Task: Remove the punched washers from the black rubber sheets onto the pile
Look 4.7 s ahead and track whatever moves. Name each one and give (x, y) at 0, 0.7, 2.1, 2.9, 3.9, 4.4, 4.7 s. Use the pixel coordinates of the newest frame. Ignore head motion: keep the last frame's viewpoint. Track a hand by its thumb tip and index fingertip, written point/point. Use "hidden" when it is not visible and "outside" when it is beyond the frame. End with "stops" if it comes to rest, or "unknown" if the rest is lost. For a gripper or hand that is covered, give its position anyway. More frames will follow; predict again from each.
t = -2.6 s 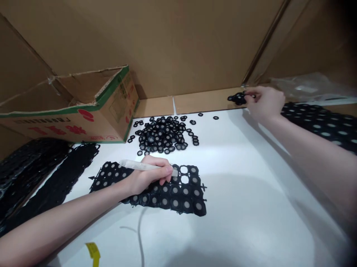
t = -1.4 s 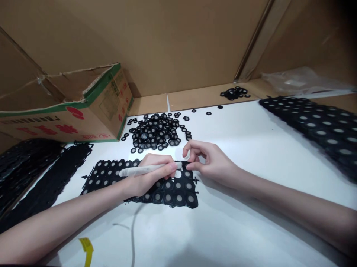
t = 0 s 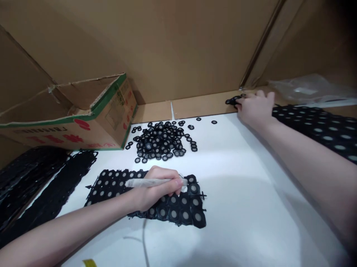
white pen-shaped tool: (156, 182) (155, 181) (154, 189) (153, 190) (154, 195) (154, 194) (150, 201)
left hand: (182, 180)/(176, 198) (183, 180)/(175, 197) (183, 184)/(175, 202) (182, 184)/(174, 201) (187, 199)/(172, 216) (187, 201)/(169, 215) (185, 202)/(176, 221)
right hand: (238, 103)/(238, 102) (192, 172)/(196, 179) (202, 185)/(197, 183) (194, 194)/(196, 182) (197, 200)/(195, 181) (196, 202)/(196, 181) (196, 197)/(197, 178)

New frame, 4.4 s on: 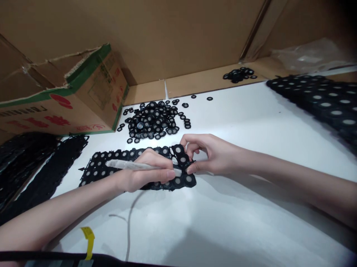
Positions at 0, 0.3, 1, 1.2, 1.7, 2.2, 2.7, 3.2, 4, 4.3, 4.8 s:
white pen-shaped tool: (144, 168) (139, 173) (142, 176) (141, 177) (142, 178) (144, 179) (139, 162) (137, 159) (136, 169) stops
left hand: (177, 172)/(159, 186) (174, 171)/(166, 190) (172, 174)/(175, 184) (170, 176)/(175, 189) (169, 176)/(172, 193) (169, 184)/(172, 201) (164, 169)/(167, 178) (163, 162)/(166, 171) (163, 165)/(165, 179) stops
right hand: (187, 173)/(187, 155) (187, 169)/(188, 151) (196, 181)/(183, 159) (197, 181)/(182, 161) (198, 179)/(182, 161) (201, 179)/(182, 163) (198, 176)/(187, 156) (186, 166)/(180, 146) (190, 168)/(180, 149) (185, 168)/(180, 149) (190, 168)/(180, 150)

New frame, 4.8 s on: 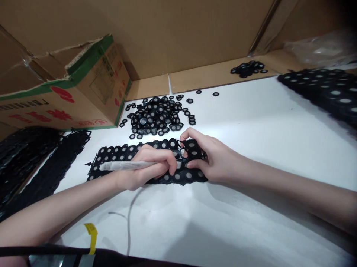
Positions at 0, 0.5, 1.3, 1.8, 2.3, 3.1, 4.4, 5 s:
white pen-shaped tool: (140, 165) (140, 162) (142, 167) (139, 167) (139, 170) (142, 170) (137, 144) (140, 152)
left hand: (168, 163)/(170, 177) (168, 164)/(171, 177) (170, 168)/(172, 183) (167, 162)/(171, 176) (169, 171)/(170, 186) (172, 175)/(168, 192) (160, 142)/(164, 149) (164, 147)/(164, 159)
right hand: (194, 165)/(184, 147) (195, 164)/(185, 147) (194, 165)/(186, 148) (190, 180)/(183, 150) (191, 177)/(184, 150) (193, 177)/(185, 153) (181, 142)/(180, 143) (183, 143)/(180, 144)

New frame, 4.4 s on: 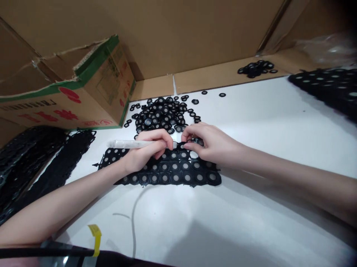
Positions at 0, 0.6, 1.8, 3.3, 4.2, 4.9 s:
white pen-shaped tool: (142, 145) (145, 153) (141, 160) (137, 158) (144, 163) (138, 160)
left hand: (165, 144)/(170, 151) (169, 148)/(169, 160) (173, 154)/(164, 172) (173, 154)/(159, 177) (180, 165)/(158, 182) (174, 157)/(158, 180)
right hand: (186, 144)/(185, 145) (188, 145)/(186, 146) (192, 155)/(193, 151) (188, 167)/(191, 153) (187, 169)/(194, 154) (190, 173)/(189, 150)

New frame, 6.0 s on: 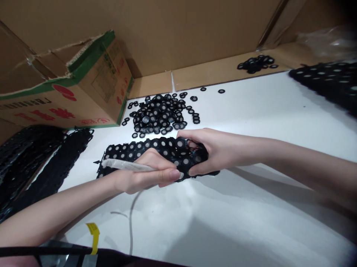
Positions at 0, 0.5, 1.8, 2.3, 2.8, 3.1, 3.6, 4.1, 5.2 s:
white pen-shaped tool: (143, 169) (140, 153) (142, 146) (137, 152) (140, 156) (139, 156) (136, 161) (140, 163) (129, 183)
black punched rubber sheet: (158, 159) (166, 158) (168, 159) (168, 159) (168, 159) (168, 159) (168, 159) (168, 159) (166, 165)
left hand: (182, 171)/(156, 187) (169, 147)/(158, 173) (170, 139)/(159, 159) (167, 144)/(157, 168) (173, 150)/(158, 170) (170, 149)/(159, 169) (171, 156)/(158, 179) (176, 162)/(157, 181) (165, 178)/(160, 203)
right hand: (189, 172)/(182, 152) (195, 169)/(186, 148) (182, 138)/(183, 140) (185, 149)/(183, 138) (187, 150)/(183, 139) (184, 159)/(181, 141) (187, 163)/(179, 139) (188, 163)/(178, 140) (191, 176)/(178, 149)

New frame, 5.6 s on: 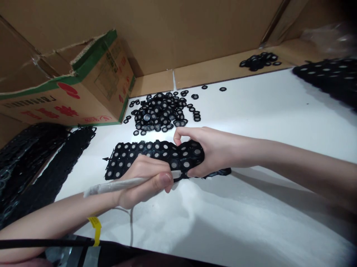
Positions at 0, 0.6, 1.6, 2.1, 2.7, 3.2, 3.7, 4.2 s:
white pen-shaped tool: (133, 183) (137, 184) (137, 145) (140, 147) (138, 147) (136, 157) (140, 158) (129, 172)
black punched rubber sheet: (166, 161) (166, 161) (177, 161) stops
left hand: (171, 174)/(166, 196) (175, 177)/(163, 199) (165, 135)/(159, 158) (166, 137)/(162, 158) (166, 139)/(159, 162) (170, 146)/(158, 169) (174, 151)/(160, 171) (167, 160)/(159, 183)
right hand: (191, 173)/(179, 146) (192, 173)/(179, 148) (179, 138)/(183, 138) (182, 138)/(184, 141) (180, 148)/(182, 142) (182, 152)/(183, 140) (182, 152)/(182, 141) (184, 164)/(174, 142)

